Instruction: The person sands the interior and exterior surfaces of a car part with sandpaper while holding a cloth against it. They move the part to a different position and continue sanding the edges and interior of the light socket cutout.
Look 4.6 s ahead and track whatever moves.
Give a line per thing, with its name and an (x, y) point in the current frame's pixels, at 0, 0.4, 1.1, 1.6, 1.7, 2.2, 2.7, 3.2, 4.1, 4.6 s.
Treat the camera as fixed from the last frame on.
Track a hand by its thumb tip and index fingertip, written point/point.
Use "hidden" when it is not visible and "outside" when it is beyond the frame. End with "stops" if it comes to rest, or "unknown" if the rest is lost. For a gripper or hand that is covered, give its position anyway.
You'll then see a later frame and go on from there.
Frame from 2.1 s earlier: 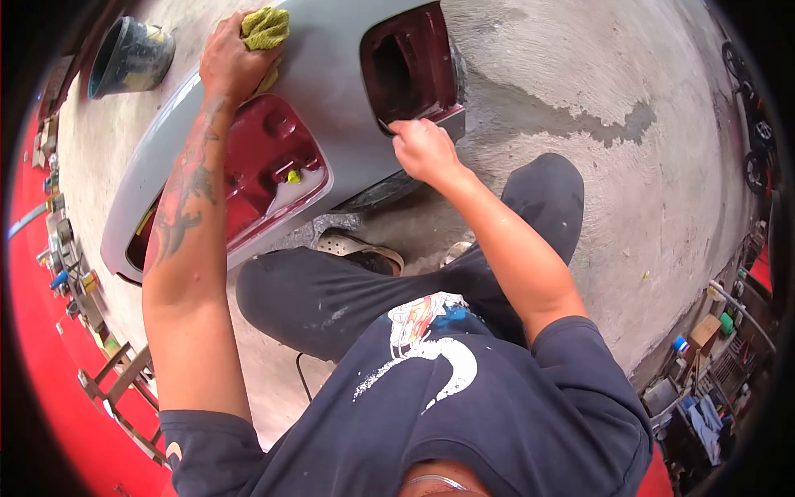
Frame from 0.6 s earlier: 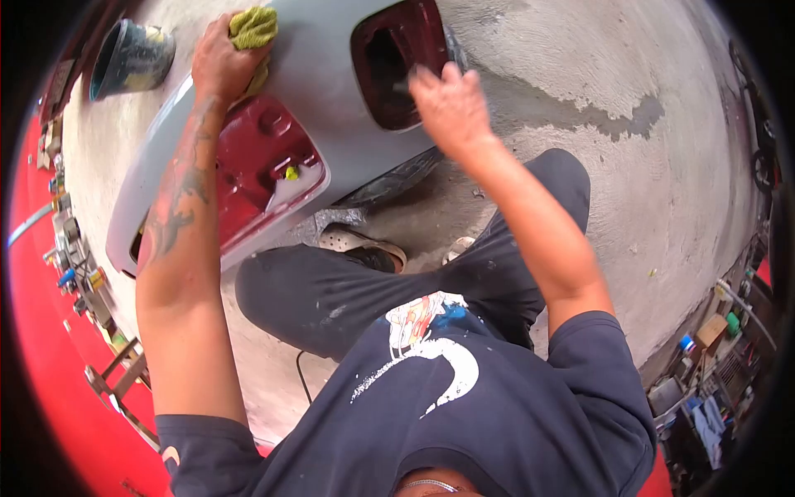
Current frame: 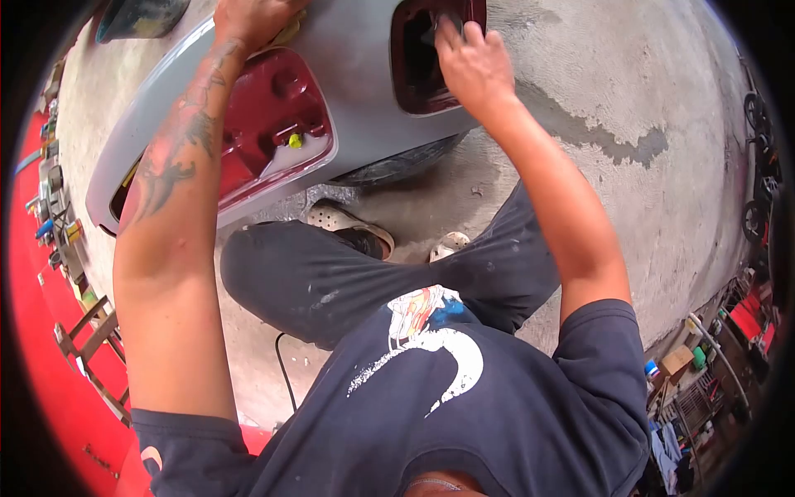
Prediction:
yellow-green cloth: (288, 27) (290, 27) outside outside outside outside outside outside outside outside
dark gray sandpaper: (442, 22) (445, 8) (427, 14) (490, 11) outside (452, 10) (426, 19) (486, 77) (403, 29) (402, 84)
right hand: (453, 52)/(445, 35) (460, 46)/(450, 16) (431, 45)/(428, 10) (473, 27)/outside (472, 16)/outside (450, 37)/(455, 11) (438, 63)/(436, 20) (485, 108)/(491, 93) (397, 53)/(392, 33) (392, 110)/(399, 81)

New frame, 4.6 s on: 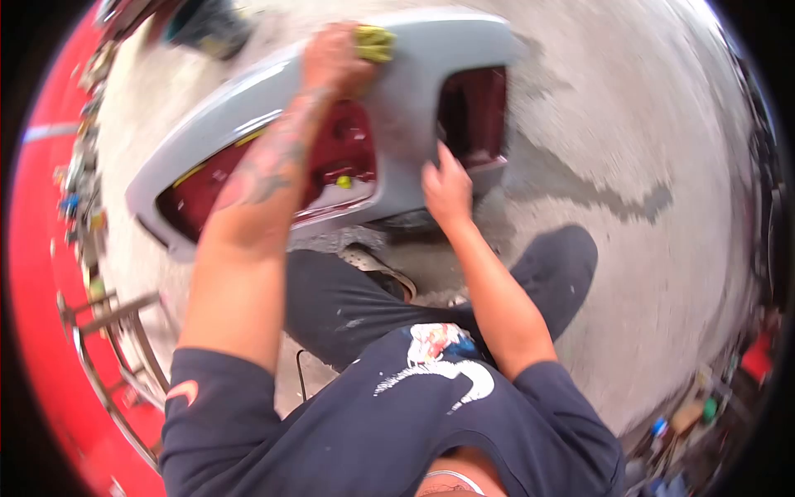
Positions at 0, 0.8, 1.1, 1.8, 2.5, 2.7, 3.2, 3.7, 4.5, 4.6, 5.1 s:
yellow-green cloth: (374, 43) (206, 249) (214, 307) (145, 404) (70, 276) (64, 203) (185, 20) (203, 49) (91, 183) (100, 213) (132, 198)
dark gray sandpaper: (440, 144) (533, 136) (427, 222) (192, 122) (183, 299) (179, 390) (58, 327) (40, 311) (155, 292) (165, 266) (150, 229)
left hand: (372, 50)/(362, 30) (214, 253)/(202, 245) (216, 313)/(213, 308) (143, 407)/(147, 400) (68, 282)/(72, 267) (61, 213)/(67, 198) (180, 24)/(191, 12) (215, 44)/(224, 39) (92, 192)/(97, 180) (102, 225)/(105, 213) (137, 203)/(130, 193)
right hand: (431, 165)/(437, 141) (575, 143)/(534, 128) (466, 228)/(434, 214) (167, 115)/(212, 108) (174, 286)/(194, 290) (172, 381)/(187, 394) (59, 323)/(63, 331) (40, 319)/(44, 317) (149, 292)/(162, 286) (158, 267)/(172, 261) (145, 236)/(149, 227)

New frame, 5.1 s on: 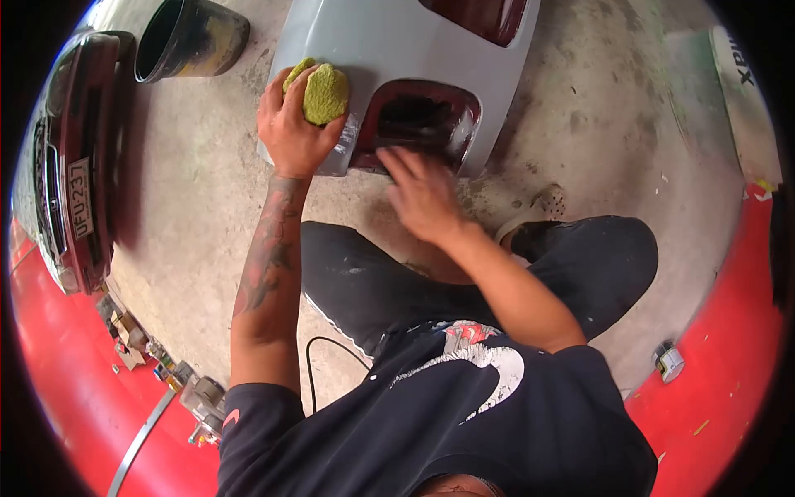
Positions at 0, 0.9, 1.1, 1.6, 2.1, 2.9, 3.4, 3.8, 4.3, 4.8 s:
dark gray sandpaper: (395, 154) (405, 151) (429, 158) (383, 155) (420, 144) (432, 133) (397, 150) (432, 149) (365, 150) (410, 157)
right hand: (393, 188)/(389, 152) (371, 191)/(389, 153) (393, 190)/(412, 155) (356, 191)/(370, 154) (403, 159)/(424, 132) (416, 152)/(425, 129) (376, 175)/(384, 146) (406, 171)/(413, 144) (356, 172)/(362, 139) (395, 173)/(393, 148)

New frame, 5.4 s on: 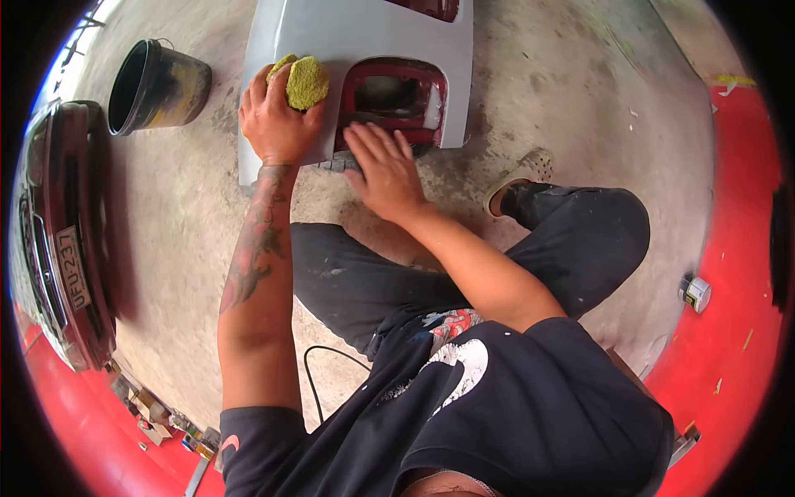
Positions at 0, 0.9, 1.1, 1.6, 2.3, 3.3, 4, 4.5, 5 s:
dark gray sandpaper: (348, 152) (383, 86) (395, 87) (422, 89) (400, 71) (392, 96) (388, 87) (366, 90) (353, 142)
right hand: (351, 171)/(350, 130) (355, 115)/(355, 77) (377, 107)/(373, 76) (438, 73)/(429, 69) (421, 48)/(413, 45) (409, 95)/(396, 77) (380, 97)/(387, 66) (360, 109)/(363, 75) (352, 166)/(349, 124)

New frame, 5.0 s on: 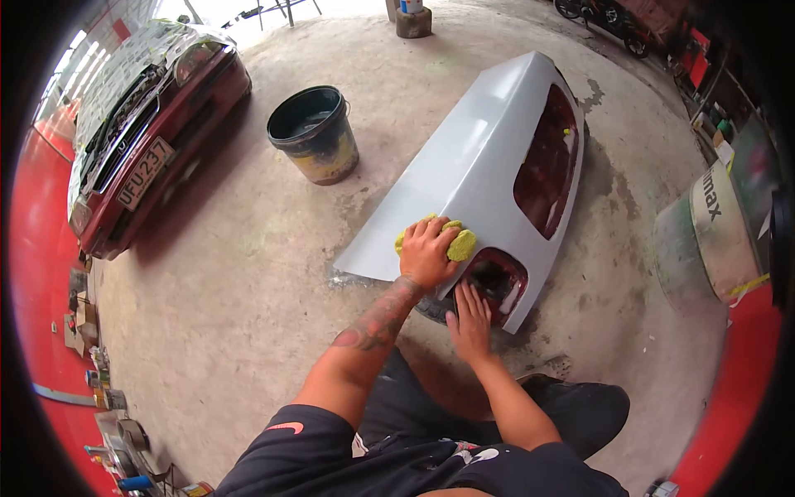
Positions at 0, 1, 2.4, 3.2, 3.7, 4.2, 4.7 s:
dark gray sandpaper: (457, 296) (508, 305) (514, 300) (515, 301) (487, 308) (495, 316) (485, 309)
right hand: (447, 311)/(460, 282) (512, 315)/(513, 292) (521, 317)/(517, 296) (518, 325)/(511, 305) (475, 321)/(492, 298) (487, 327)/(495, 304) (474, 317)/(483, 297)

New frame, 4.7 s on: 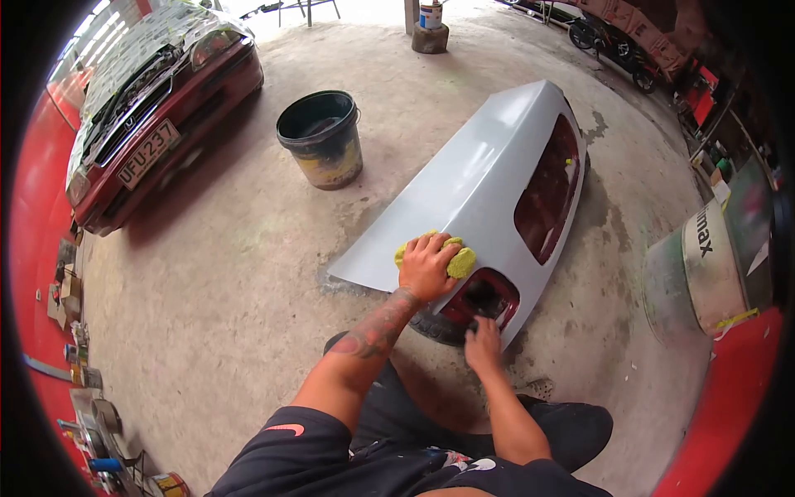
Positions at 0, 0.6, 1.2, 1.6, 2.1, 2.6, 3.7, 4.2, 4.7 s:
dark gray sandpaper: (476, 327) (462, 319) (465, 311) (449, 313) (457, 319) (433, 327) (446, 327) (469, 332) (452, 322)
right hand: (464, 334)/(475, 316) (449, 334)/(463, 308) (449, 333)/(467, 308) (441, 330)/(459, 303) (441, 337)/(468, 308) (431, 339)/(449, 307) (436, 345)/(465, 311) (449, 340)/(476, 317) (458, 340)/(469, 310)

